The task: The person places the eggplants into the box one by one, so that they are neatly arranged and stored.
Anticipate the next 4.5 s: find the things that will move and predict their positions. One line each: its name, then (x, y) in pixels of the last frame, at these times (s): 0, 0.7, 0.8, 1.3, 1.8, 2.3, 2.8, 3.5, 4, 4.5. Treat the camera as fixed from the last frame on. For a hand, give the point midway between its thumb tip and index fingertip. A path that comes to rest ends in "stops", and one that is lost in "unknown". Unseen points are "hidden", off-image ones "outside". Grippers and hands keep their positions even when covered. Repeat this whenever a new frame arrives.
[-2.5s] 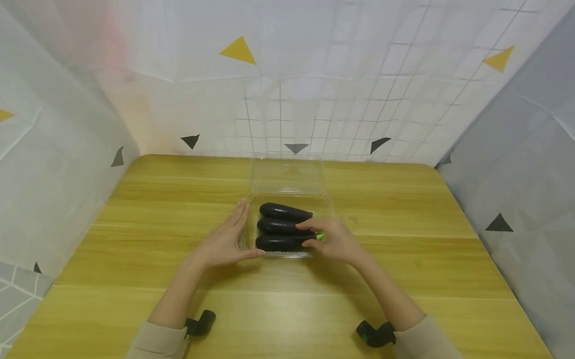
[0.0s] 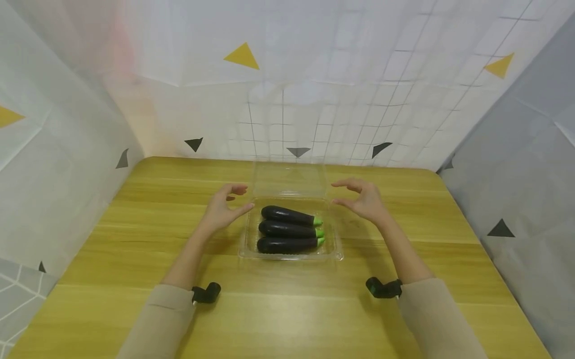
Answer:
left hand: (256, 196) (257, 194) (257, 193) (257, 191) (258, 192) (258, 191) (258, 192) (257, 191) (254, 179) unknown

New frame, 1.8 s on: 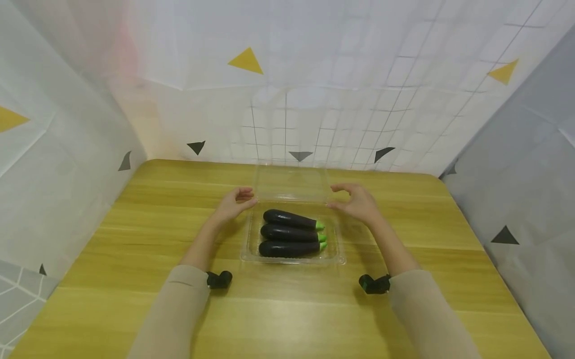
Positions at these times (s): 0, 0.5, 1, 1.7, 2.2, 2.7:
left hand: (260, 196) (260, 194) (260, 195) (259, 194) (257, 182) unknown

